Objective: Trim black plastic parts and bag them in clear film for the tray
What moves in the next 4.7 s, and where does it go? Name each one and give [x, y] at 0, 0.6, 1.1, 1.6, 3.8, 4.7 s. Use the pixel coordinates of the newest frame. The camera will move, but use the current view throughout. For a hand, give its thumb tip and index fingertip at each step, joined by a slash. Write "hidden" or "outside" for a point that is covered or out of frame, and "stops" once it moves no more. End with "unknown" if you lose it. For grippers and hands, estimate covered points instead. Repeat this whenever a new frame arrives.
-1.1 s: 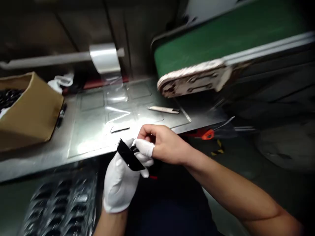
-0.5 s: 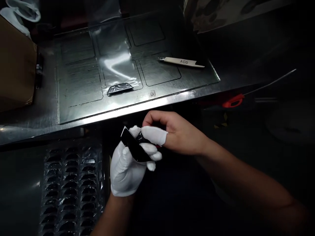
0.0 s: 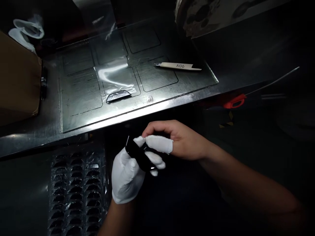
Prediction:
black plastic part: [138, 155] [148, 155] [147, 157] [144, 155] [123, 166] [124, 166]
beige utility knife: [178, 66] [178, 66] [178, 66] [178, 66] [178, 70] [143, 153]
left hand: [134, 159]/[141, 139] [153, 163]/[157, 149] [151, 164]/[158, 150] [125, 162]/[128, 132] [121, 164]/[128, 150] [115, 172]/[131, 147]
right hand: [145, 140]/[143, 143] [156, 148]/[148, 147] [153, 146]/[146, 148] [158, 154]/[154, 149] [178, 68]/[166, 65] [150, 186]/[141, 158]

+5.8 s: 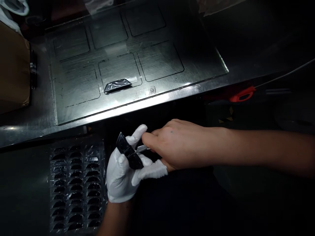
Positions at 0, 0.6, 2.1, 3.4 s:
black plastic part: [129, 152] [131, 151] [142, 153] [116, 152]
beige utility knife: [147, 147] [149, 151] [146, 131] [139, 144]
right hand: [146, 167]/[151, 147] [152, 172]/[157, 153] [164, 127]/[146, 126] [153, 138]/[152, 141]

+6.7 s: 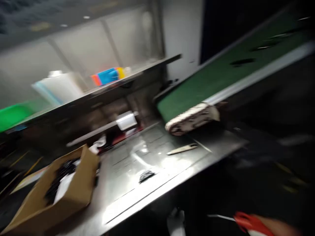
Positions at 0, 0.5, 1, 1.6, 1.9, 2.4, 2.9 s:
black plastic part: hidden hidden [206, 227] [178, 217] [162, 175] [147, 163] [144, 166]
red air blow gun: hidden outside [241, 165] [234, 161] [234, 161] [234, 161] hidden
left hand: [181, 202]/[177, 197] [199, 207]/[195, 202] [205, 224]/[197, 215] [182, 217]/[175, 203] [163, 201]/[157, 187] [151, 179]/[153, 178] [155, 190]/[155, 181]

